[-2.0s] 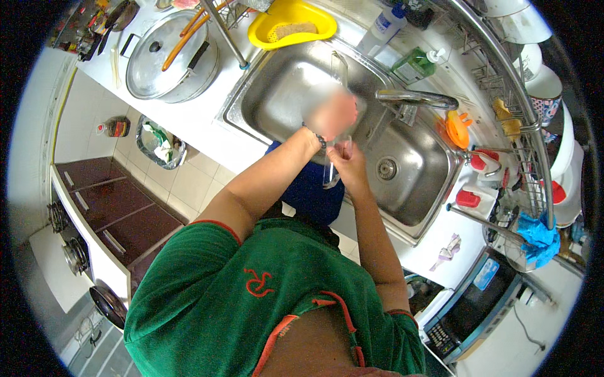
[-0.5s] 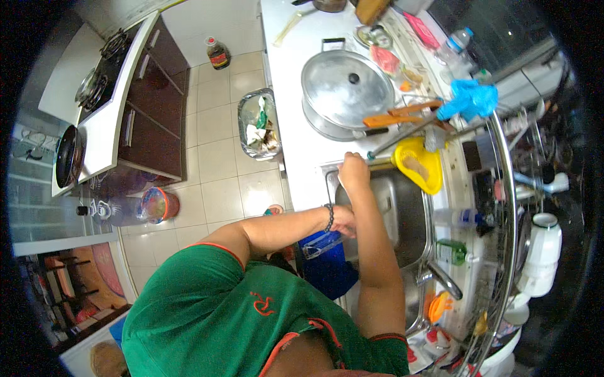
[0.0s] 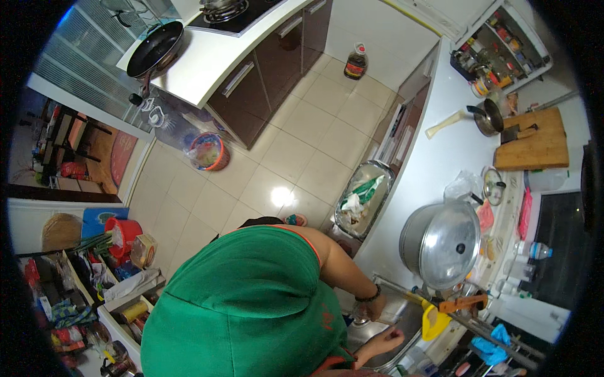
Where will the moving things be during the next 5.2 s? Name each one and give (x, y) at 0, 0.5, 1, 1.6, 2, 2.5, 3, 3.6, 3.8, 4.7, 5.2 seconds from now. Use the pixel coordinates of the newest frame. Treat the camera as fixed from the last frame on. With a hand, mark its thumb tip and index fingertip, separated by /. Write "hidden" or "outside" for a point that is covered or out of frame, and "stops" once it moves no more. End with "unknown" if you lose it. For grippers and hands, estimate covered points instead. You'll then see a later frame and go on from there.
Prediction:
long clear plastic tray: (366, 317) (369, 326) (365, 326) (372, 299) (359, 283) (346, 274) (360, 284) (363, 301) (363, 308) (361, 334) (365, 334)
large lidded aluminium pot: (442, 244) (442, 244) (442, 244) (442, 244) (442, 244) (454, 219) (450, 215) stops
left hand: (372, 321)/(368, 319) (355, 332)/(357, 327) (351, 327)/(357, 323) (369, 309)/(362, 301) (357, 291)/(351, 281) (354, 287)/(354, 283) (365, 292)/(358, 285) (354, 305)/(363, 300) (357, 312)/(362, 307) (347, 338)/(359, 337) (351, 336)/(362, 335)
right hand: (394, 324)/(396, 327) (378, 324)/(372, 314) (377, 326)/(369, 316) (378, 310)/(369, 305) (394, 291)/(403, 295) (410, 237)/(424, 239) (357, 328)/(363, 327) (317, 339)/(326, 341) (314, 341)/(324, 344) (383, 347)/(395, 347) (397, 350)/(394, 347)

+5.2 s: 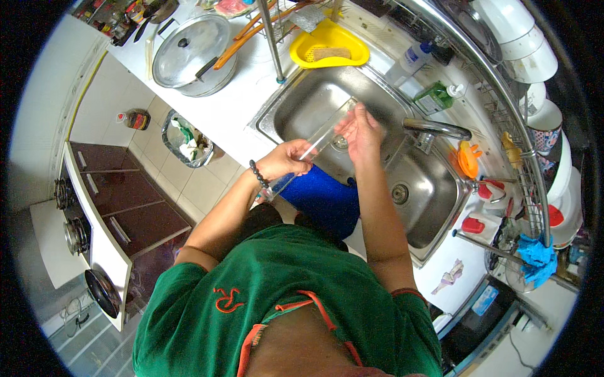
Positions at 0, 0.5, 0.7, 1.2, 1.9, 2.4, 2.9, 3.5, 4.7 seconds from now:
long clear plastic tray: (311, 151) (310, 149) (307, 147) (312, 136) (293, 139) (182, 175) (106, 245) (99, 255) (95, 235)
round steel bowl: (73, 237) (73, 237) (73, 237) (73, 237) (73, 237) (73, 237) (73, 237) (72, 237) (80, 193)
steel wool scrubber: hidden hidden hidden hidden hidden hidden (73, 248) (73, 248) (75, 209)
left hand: (310, 169)/(317, 154) (311, 166)/(314, 156) (303, 167)/(300, 152) (284, 163)/(278, 143) (270, 170)/(263, 152) (183, 209)/(175, 199) (122, 260)/(121, 262) (110, 261)/(111, 267) (108, 249)/(107, 250)
right hand: (355, 108)/(350, 111) (361, 109)/(353, 116) (363, 114)/(353, 117) (373, 108)/(363, 116) (355, 99)/(347, 109) (212, 122)/(203, 134) (90, 207)/(93, 208) (74, 226)/(80, 223) (93, 178)/(98, 177)

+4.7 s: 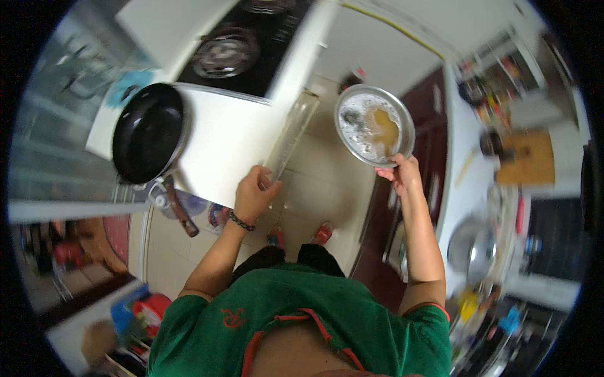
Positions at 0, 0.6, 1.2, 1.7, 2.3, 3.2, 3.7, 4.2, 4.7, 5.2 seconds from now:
long clear plastic tray: (288, 141) (417, 290) (430, 321) (431, 319) (432, 323) (437, 308) (437, 310) (433, 323) stops
round steel bowl: (374, 125) (424, 326) (416, 316) stops
steel wool scrubber: (352, 118) (422, 318) (422, 317) (421, 316) (436, 332) (430, 300) (425, 320) (445, 332) hidden hidden
left hand: (279, 185)/(270, 175) (388, 303)/(392, 294) (414, 324)/(419, 316) (415, 320)/(421, 313) (418, 327)/(424, 319) (422, 317)/(426, 310) (421, 318)/(429, 311) (418, 328)/(426, 322) stops
right hand: (394, 156)/(388, 156) (416, 345)/(413, 340) (406, 326)/(405, 322) (410, 316)/(421, 311) (431, 328)/(438, 326) (420, 295)/(427, 291) (418, 316)/(423, 314) (441, 325)/(446, 324) stops

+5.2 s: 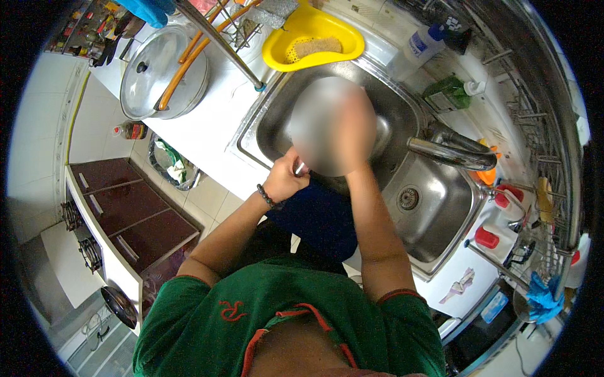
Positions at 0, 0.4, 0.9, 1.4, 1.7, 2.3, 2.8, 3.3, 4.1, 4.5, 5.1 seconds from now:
long clear plastic tray: (319, 137) (317, 136) (317, 134) (314, 151) (316, 151) (312, 154) (315, 154) (310, 151) (314, 165) (321, 172) (317, 151)
steel wool scrubber: hidden hidden hidden (344, 124) (355, 108) hidden hidden hidden (346, 128) (337, 122) (323, 147)
left hand: (307, 176)/(307, 155) (308, 178)/(305, 156) (312, 169)/(308, 149) (330, 152)/(324, 123) (334, 146)/(325, 122) (338, 151)/(332, 125) (340, 142)/(329, 120) (333, 137)/(326, 109) (332, 143)/(336, 117) (321, 117)/(339, 111) (314, 103)/(336, 101)
right hand: (333, 114)/(339, 101) (333, 115)/(336, 101) (366, 109)/(368, 94) (333, 122)/(343, 110) (341, 103)/(357, 90) (337, 101)/(350, 84) (341, 99)/(351, 79) (318, 124)/(321, 100) (354, 126)/(354, 109) (336, 129)/(344, 109) (327, 149)/(328, 125)

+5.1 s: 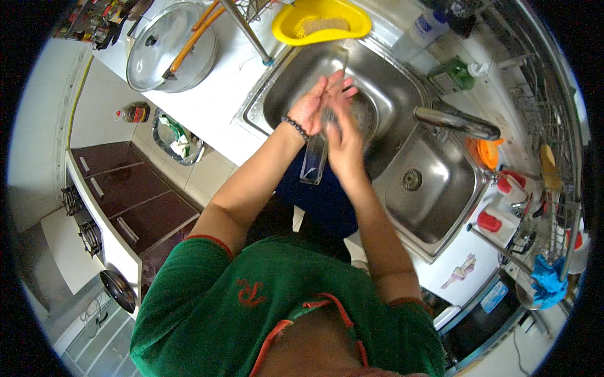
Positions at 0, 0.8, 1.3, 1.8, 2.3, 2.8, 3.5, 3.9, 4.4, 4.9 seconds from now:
long clear plastic tray: (323, 124) (326, 117) (332, 119) (320, 116) (330, 121) (336, 102) (346, 105) (342, 108) (296, 123) (290, 127)
round steel bowl: (354, 117) (354, 117) (354, 117) (354, 117) (354, 117) (354, 117) (354, 117) (354, 117) (342, 115) (354, 82)
steel wool scrubber: (330, 118) (330, 89) (345, 73) (321, 111) (349, 62) (320, 142) (327, 157) (351, 145) (355, 142) (368, 102)
left hand: (321, 77)/(342, 76) (320, 80)/(344, 78) (333, 84)/(349, 78) (321, 83)/(340, 74) (323, 80)/(342, 73) (344, 69)/(352, 67) (354, 63)/(358, 66) (347, 71)/(355, 78) (305, 131)/(300, 107) (295, 123)/(296, 108)
right hand: (333, 119)/(336, 96) (333, 102)/(335, 77) (344, 88)/(356, 64) (323, 116)/(337, 86) (345, 86)/(357, 60) (330, 143)/(332, 115) (341, 158)/(334, 141) (338, 145)/(350, 128) (354, 128)/(359, 132) (368, 110)/(372, 95)

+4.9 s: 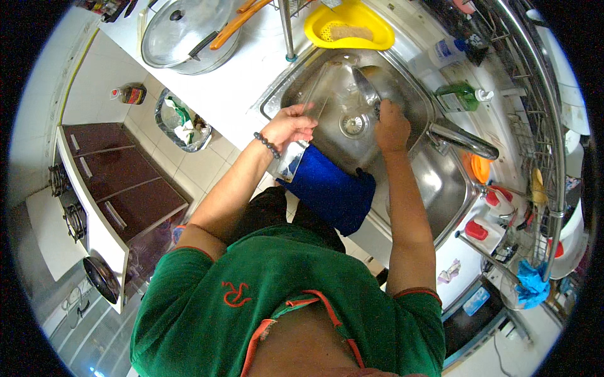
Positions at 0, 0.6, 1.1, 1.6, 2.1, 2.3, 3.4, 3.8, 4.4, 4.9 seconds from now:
long clear plastic tray: (307, 124) (329, 127) (361, 132) (373, 133) (381, 120) (374, 139) (382, 115) (368, 99) (362, 94) (392, 110)
round steel bowl: (376, 91) (359, 128) stops
steel wool scrubber: (379, 110) (389, 146) (411, 149) (405, 161) (384, 148) (380, 166) (385, 125) (377, 108) (393, 125) (390, 134)
left hand: (314, 121)/(313, 107) (337, 116)/(343, 108) (361, 118)/(376, 121) (374, 118)/(386, 121) (385, 115)/(389, 117) (384, 102)/(389, 103) (389, 106)/(392, 101) (375, 87)/(380, 89) (370, 84)/(376, 79) (393, 110)/(397, 108)
right hand: (379, 118)/(384, 105) (383, 148)/(401, 138) (409, 153)/(425, 136) (396, 159)/(420, 147) (372, 147)/(385, 138) (368, 168)/(381, 153) (375, 118)/(380, 119) (382, 97)/(378, 93) (394, 120)/(391, 112) (381, 131)/(389, 123)

